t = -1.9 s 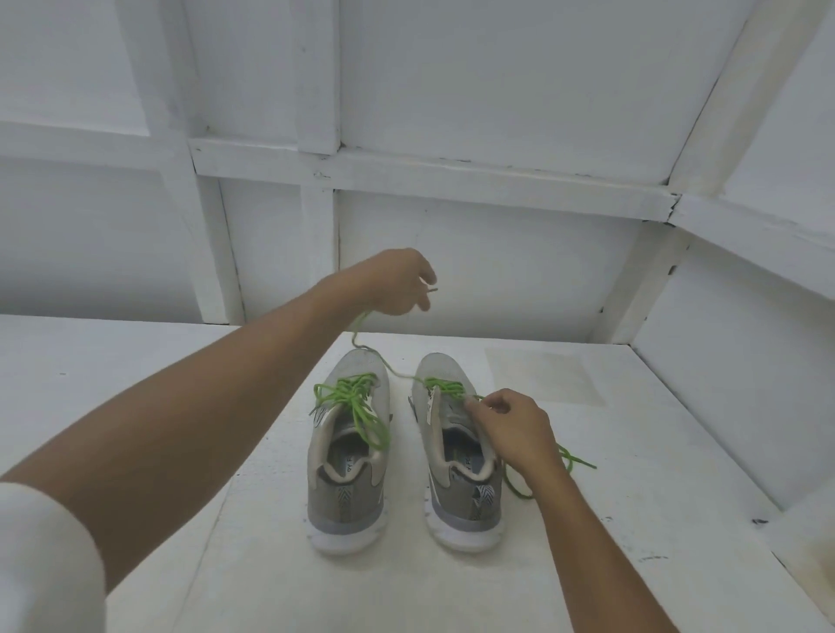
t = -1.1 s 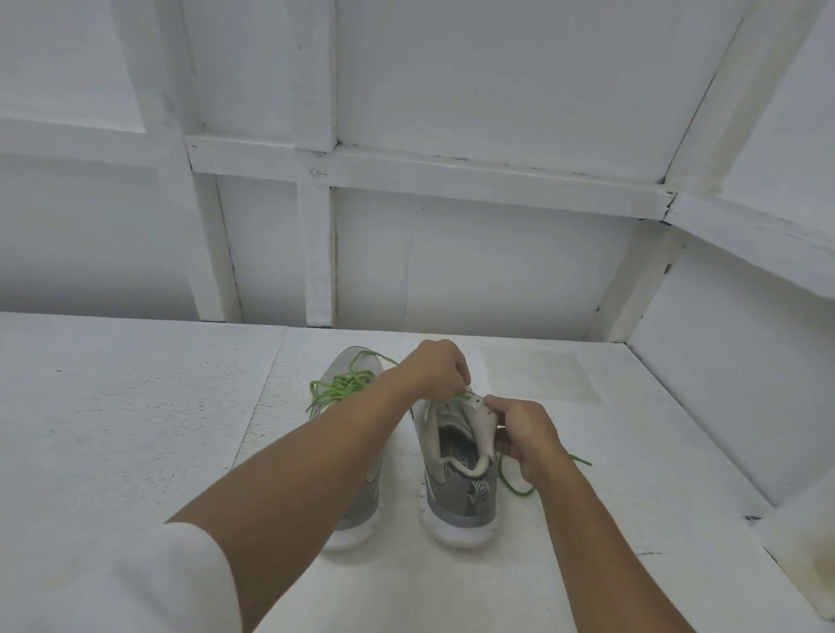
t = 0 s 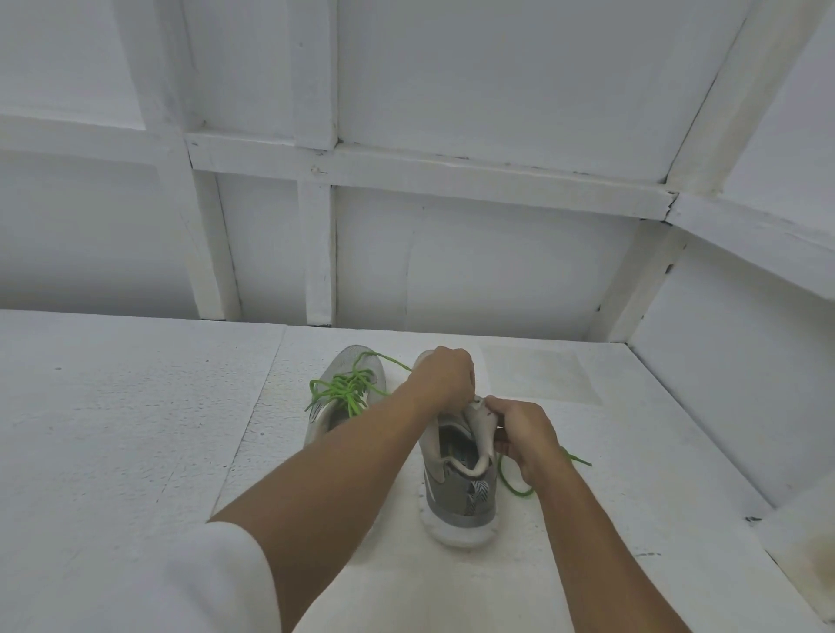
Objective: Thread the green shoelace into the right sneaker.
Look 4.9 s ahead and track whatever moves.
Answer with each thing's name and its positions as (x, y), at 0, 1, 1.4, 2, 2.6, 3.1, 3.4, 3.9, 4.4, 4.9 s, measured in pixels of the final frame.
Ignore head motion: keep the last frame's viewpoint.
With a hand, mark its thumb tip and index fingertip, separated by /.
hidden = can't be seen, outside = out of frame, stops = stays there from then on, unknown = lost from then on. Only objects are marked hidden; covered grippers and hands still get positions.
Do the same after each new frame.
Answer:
green shoelace: (509, 480) (466, 393) (474, 391) (489, 414) (514, 419) (508, 443) (500, 421) (484, 386) (504, 361) (477, 401)
left hand: (459, 387)/(465, 388) (453, 396)/(455, 376) (432, 392)/(427, 393) (429, 390)/(428, 394) (457, 374)/(461, 362) (486, 380)/(471, 386) (504, 332)/(504, 346) (491, 286)/(487, 290) (497, 368)/(506, 383) (355, 329)/(366, 346)
right hand: (490, 400)/(482, 412) (478, 393)/(471, 397) (525, 346)/(520, 345) (486, 391)/(482, 393) (544, 337)/(536, 342) (528, 362)/(509, 369) (519, 362)/(526, 333) (520, 346)/(504, 384) (561, 270)/(553, 288) (540, 340)/(531, 360)

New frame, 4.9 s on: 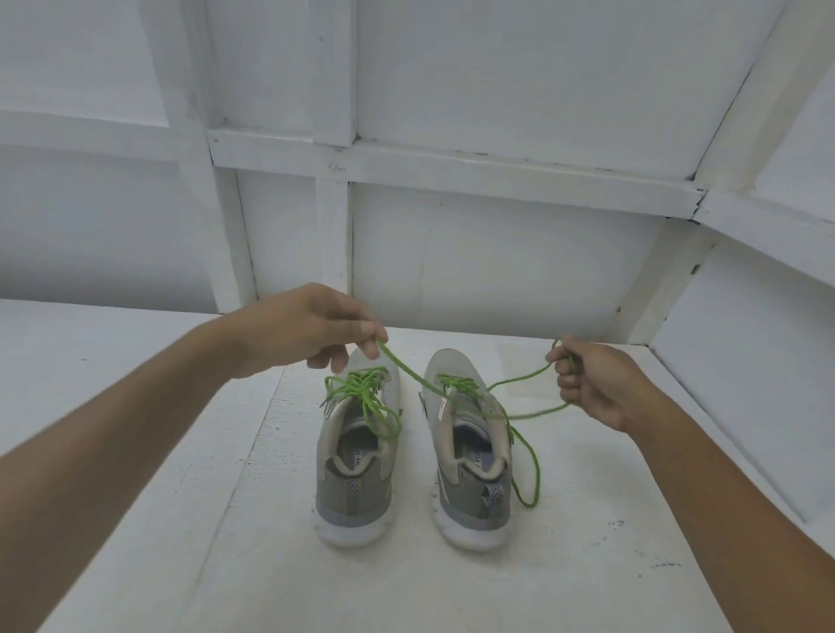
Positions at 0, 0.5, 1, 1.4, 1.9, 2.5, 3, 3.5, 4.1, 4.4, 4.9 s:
green shoelace: (493, 402) (512, 406) (516, 407) (517, 433) (458, 383) (453, 384) (453, 384) (447, 383) (458, 384) (463, 387) (455, 382)
left hand: (371, 327)/(381, 344) (495, 281)/(468, 306) (499, 290)/(468, 325) (459, 390)/(444, 401) (433, 397)/(439, 397) (431, 398)/(439, 401) (431, 400)/(440, 401) (436, 399)/(438, 403) (339, 273)/(344, 267) (426, 368)/(438, 368) (404, 297)/(417, 268)
right hand: (559, 341)/(549, 361) (526, 317)/(509, 321) (518, 327)/(513, 334) (483, 363)/(477, 367) (466, 388)/(461, 393) (462, 394)/(457, 396) (460, 396)/(457, 397) (453, 389)/(447, 394) (485, 415)/(503, 389) (488, 426)/(503, 428) (492, 427)/(502, 429)

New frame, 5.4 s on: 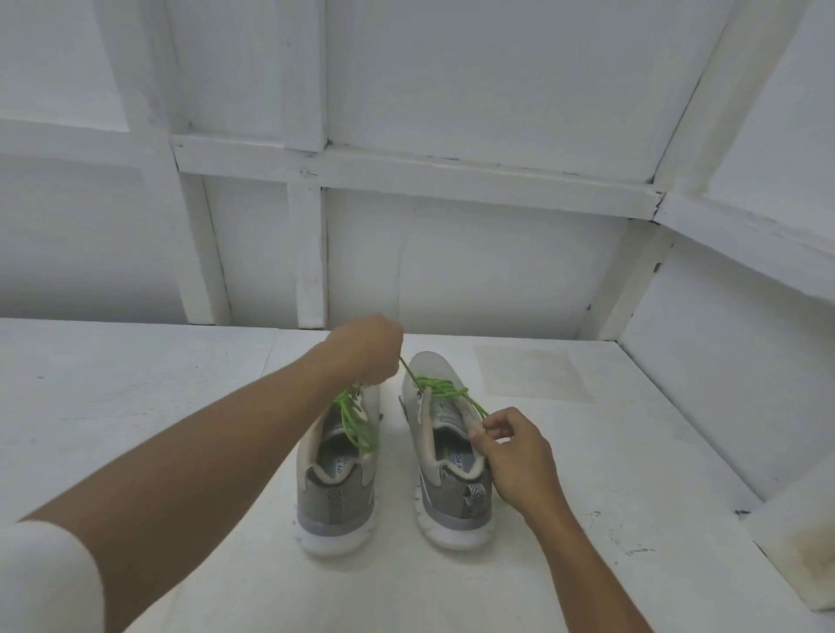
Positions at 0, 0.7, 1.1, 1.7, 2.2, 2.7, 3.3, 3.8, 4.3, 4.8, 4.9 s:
green shoelace: (441, 386) (438, 385) (457, 397) (456, 397) (462, 399) (464, 400) (404, 363) (479, 400) (482, 395) stops
left hand: (383, 350)/(383, 355) (431, 315)/(446, 325) (444, 381)/(454, 378) (451, 391)/(452, 381) (456, 393)/(458, 384) (454, 393)/(460, 387) (462, 389)/(468, 384) (454, 398)/(467, 385) (438, 404)/(425, 402) (425, 390)/(423, 402) (422, 392)/(421, 401)
right hand: (473, 424)/(482, 427) (466, 394)/(472, 409) (481, 395)/(489, 427) (486, 399)/(496, 426) (487, 402)/(492, 426) (486, 402)/(489, 427) (486, 401)/(487, 432) (483, 398)/(475, 408) (604, 265)/(612, 268) (513, 352)/(512, 360) (554, 330)/(556, 328)

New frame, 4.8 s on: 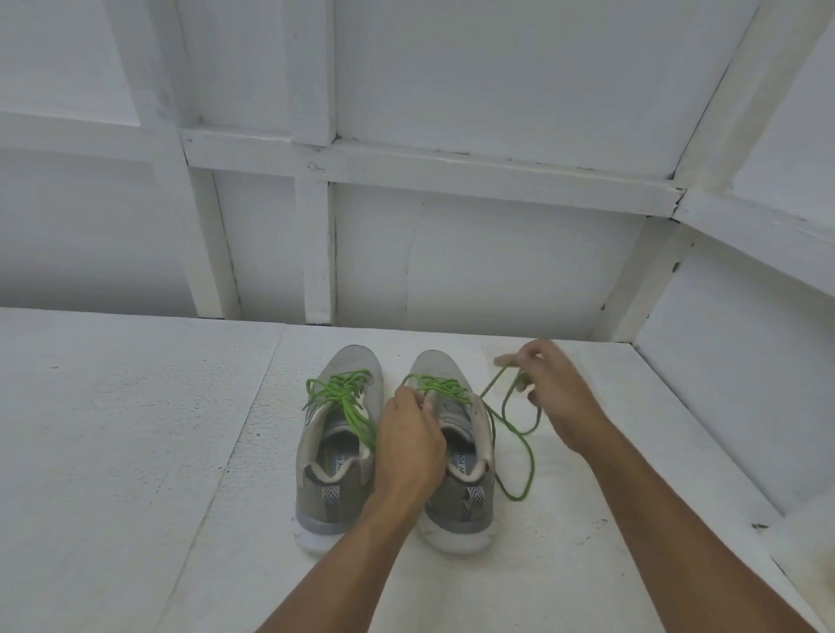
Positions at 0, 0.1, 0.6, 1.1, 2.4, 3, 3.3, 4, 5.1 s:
green shoelace: (489, 402) (489, 396) (507, 387) (515, 429) (497, 411) (492, 423) (441, 389) (437, 387) (434, 385)
left hand: (428, 390)/(426, 402) (425, 392)/(424, 400) (458, 369)/(471, 353) (492, 389)/(493, 369) (455, 352)/(456, 355) (431, 385)/(420, 400) (423, 401)/(414, 401) (422, 401)/(418, 402) (419, 392)/(424, 402)
right hand: (519, 353)/(518, 361) (562, 331)/(564, 329) (627, 299)/(630, 300) (547, 378)/(546, 381) (567, 265)/(556, 274) (453, 382)/(450, 388) (444, 396)/(440, 400) (444, 398)/(441, 402) (435, 386)/(431, 388)

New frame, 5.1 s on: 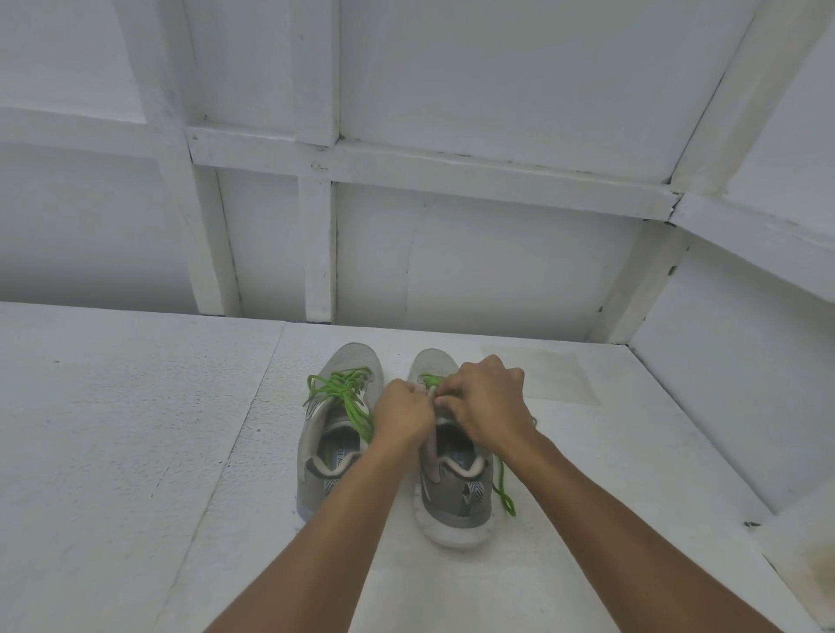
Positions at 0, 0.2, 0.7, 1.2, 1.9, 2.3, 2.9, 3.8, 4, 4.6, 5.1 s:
green shoelace: (433, 382) (439, 386) (450, 387) (442, 386) (438, 387) (447, 389) (476, 402) (498, 460) (500, 462) (465, 398) (479, 399)
left hand: (419, 389)/(423, 399) (400, 371)/(407, 378) (401, 349)/(408, 354) (381, 351)/(377, 359) (458, 292)/(470, 297) (474, 341)/(483, 342) (458, 385)/(468, 382) (464, 396)/(472, 386) (467, 396)/(470, 385) (439, 435)/(444, 422) (431, 419)/(422, 427)
right hand: (435, 383)/(431, 385) (443, 396)/(445, 381) (472, 413)/(488, 420) (474, 409)/(483, 421) (475, 399)/(485, 421) (483, 397)/(484, 424) (489, 406)/(486, 426) (488, 408)/(483, 424) (483, 400)/(478, 423) (506, 390)/(498, 399) (584, 319)/(592, 316)

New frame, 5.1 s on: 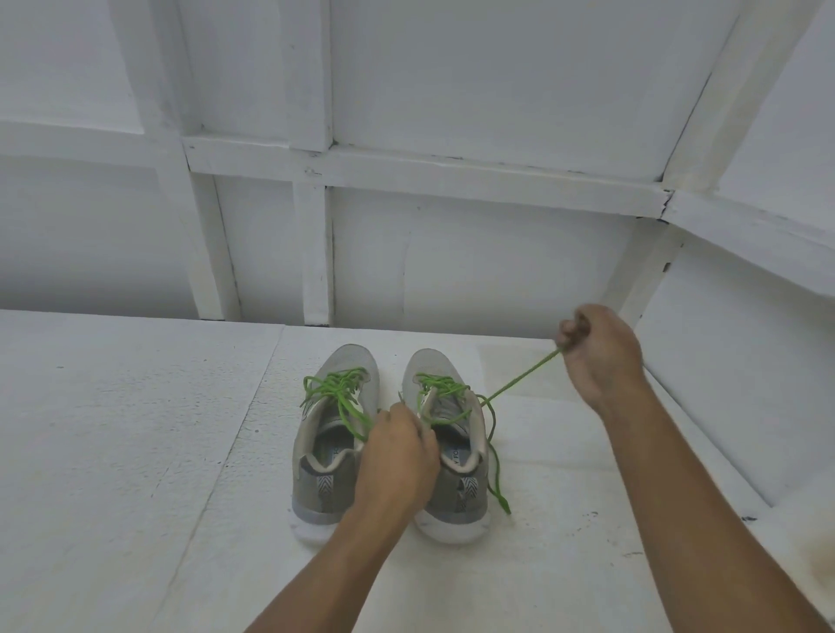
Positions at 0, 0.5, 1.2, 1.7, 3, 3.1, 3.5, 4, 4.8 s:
green shoelace: (472, 397) (459, 396) (493, 429) (489, 408) (489, 412) (490, 413) (441, 385) (438, 385) (432, 384)
left hand: (424, 417)/(416, 425) (417, 405)/(416, 422) (482, 390)/(493, 369) (525, 365)/(527, 333) (440, 409)/(418, 404) (432, 407)/(414, 419) (424, 387)/(417, 402) (410, 400)/(422, 415) (412, 402)/(425, 419)
right hand: (574, 315)/(581, 313) (488, 407)/(488, 415) (511, 400)/(509, 409) (499, 373)/(504, 393) (505, 308)/(496, 320) (479, 339)/(471, 350) (448, 389)/(442, 400) (445, 393)/(438, 401) (442, 398)/(442, 411)

